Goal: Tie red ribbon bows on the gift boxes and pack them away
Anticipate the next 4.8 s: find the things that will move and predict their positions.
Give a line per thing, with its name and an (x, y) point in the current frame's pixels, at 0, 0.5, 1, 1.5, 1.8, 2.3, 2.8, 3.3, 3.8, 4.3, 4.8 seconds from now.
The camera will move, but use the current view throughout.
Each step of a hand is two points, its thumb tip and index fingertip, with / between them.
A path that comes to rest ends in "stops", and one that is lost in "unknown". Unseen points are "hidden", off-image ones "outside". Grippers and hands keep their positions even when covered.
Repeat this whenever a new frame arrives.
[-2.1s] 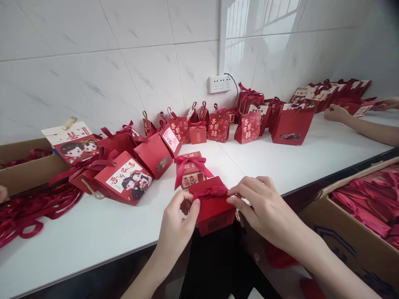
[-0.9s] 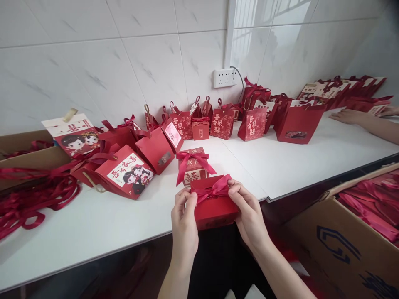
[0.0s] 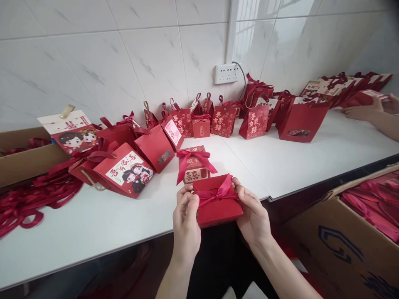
red gift box with ribbon bow: (217, 200) (212, 205) (215, 206) (217, 207) (216, 206) (216, 207) (213, 202) (213, 202) (211, 200) (212, 203) (214, 208)
left hand: (194, 193)/(197, 205) (201, 197)/(194, 184) (187, 162)/(190, 167) (201, 201)/(195, 193) (200, 199)/(193, 193) (200, 197)/(195, 195) (206, 209)/(205, 213) (216, 234)/(212, 241) (225, 245)/(214, 251) (181, 196)/(176, 199) (201, 190)/(196, 194)
right hand: (237, 191)/(242, 203) (243, 182)/(230, 181) (231, 227)/(232, 234) (237, 195)/(233, 195) (242, 214)/(237, 210) (235, 249)/(233, 246) (218, 216)/(215, 183) (219, 216)/(208, 197) (219, 213)/(207, 195) (239, 189)/(234, 181) (221, 188)/(236, 206)

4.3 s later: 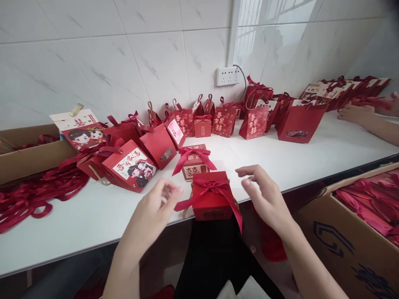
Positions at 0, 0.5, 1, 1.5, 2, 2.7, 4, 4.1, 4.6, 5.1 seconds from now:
left hand: (183, 189)/(178, 193) (202, 184)/(197, 188) (200, 183)/(192, 192) (199, 185)/(196, 191) (197, 189)/(193, 198) (204, 200)/(201, 203) (197, 187)/(192, 204) (198, 188)/(193, 204) (202, 193)/(204, 194) (202, 189)/(215, 192)
right hand: (236, 182)/(232, 177) (220, 182)/(234, 199) (221, 186)/(235, 202) (222, 182)/(227, 192) (223, 181)/(225, 191) (223, 182)/(225, 192) (231, 179)/(233, 192) (232, 181)/(234, 187) (208, 209)/(197, 205) (216, 213)/(210, 217)

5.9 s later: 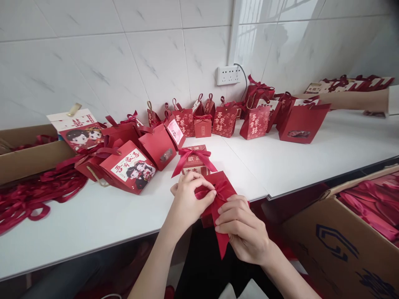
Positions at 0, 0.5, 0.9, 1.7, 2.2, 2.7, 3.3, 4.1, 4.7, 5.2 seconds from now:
left hand: (212, 190)/(214, 192) (212, 189)/(213, 191) (200, 184)/(192, 181) (197, 187)/(196, 201) (209, 187)/(214, 185) (213, 189)/(216, 192) (202, 180)/(202, 180) (208, 183)/(206, 189) (203, 184)/(203, 187) (206, 188)/(203, 192)
right hand: (226, 224)/(218, 234) (237, 177)/(235, 186) (219, 179)/(221, 186) (229, 177)/(231, 182) (236, 199)/(238, 190) (247, 195)/(239, 201) (250, 190)/(249, 194) (224, 174)/(227, 188) stops

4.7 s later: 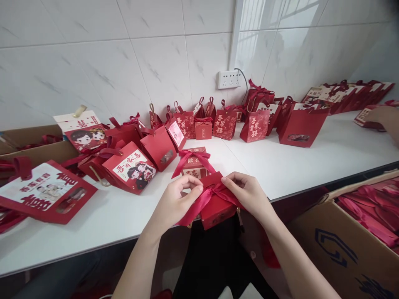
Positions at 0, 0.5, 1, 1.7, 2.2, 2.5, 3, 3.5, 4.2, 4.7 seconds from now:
red gift box with ribbon bow: (216, 200) (215, 199) (215, 199) (213, 195) (209, 196) (209, 199) (212, 197) stops
left hand: (202, 185)/(202, 188) (205, 189)/(202, 193) (203, 184)/(204, 190) (206, 184)/(203, 187) (208, 187)/(200, 186) (213, 191)/(201, 189) (216, 194)/(201, 192) (199, 183)/(194, 187) (193, 186)/(187, 203) (195, 183)/(187, 199)
right hand: (221, 177)/(222, 188) (221, 177)/(222, 188) (216, 201)/(222, 181) (215, 211)/(208, 218) (224, 216)/(219, 222) (229, 217)/(226, 224) (236, 176)/(235, 186) (217, 175)/(220, 185) (220, 175)/(225, 186) (225, 176)/(225, 173)

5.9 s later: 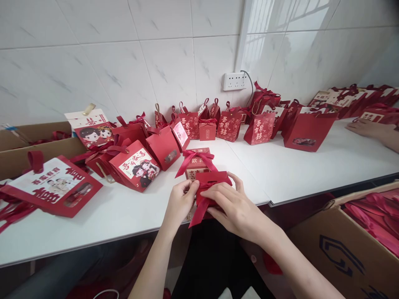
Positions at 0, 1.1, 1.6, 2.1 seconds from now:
red gift box with ribbon bow: (214, 193) (215, 193) (220, 198) (268, 227)
left hand: (199, 180)/(191, 195) (211, 189)/(197, 174) (194, 192)/(188, 178) (253, 231)/(249, 236)
right hand: (211, 203)/(204, 201) (241, 227)/(241, 199) (228, 218)/(235, 173) (263, 241)/(304, 198)

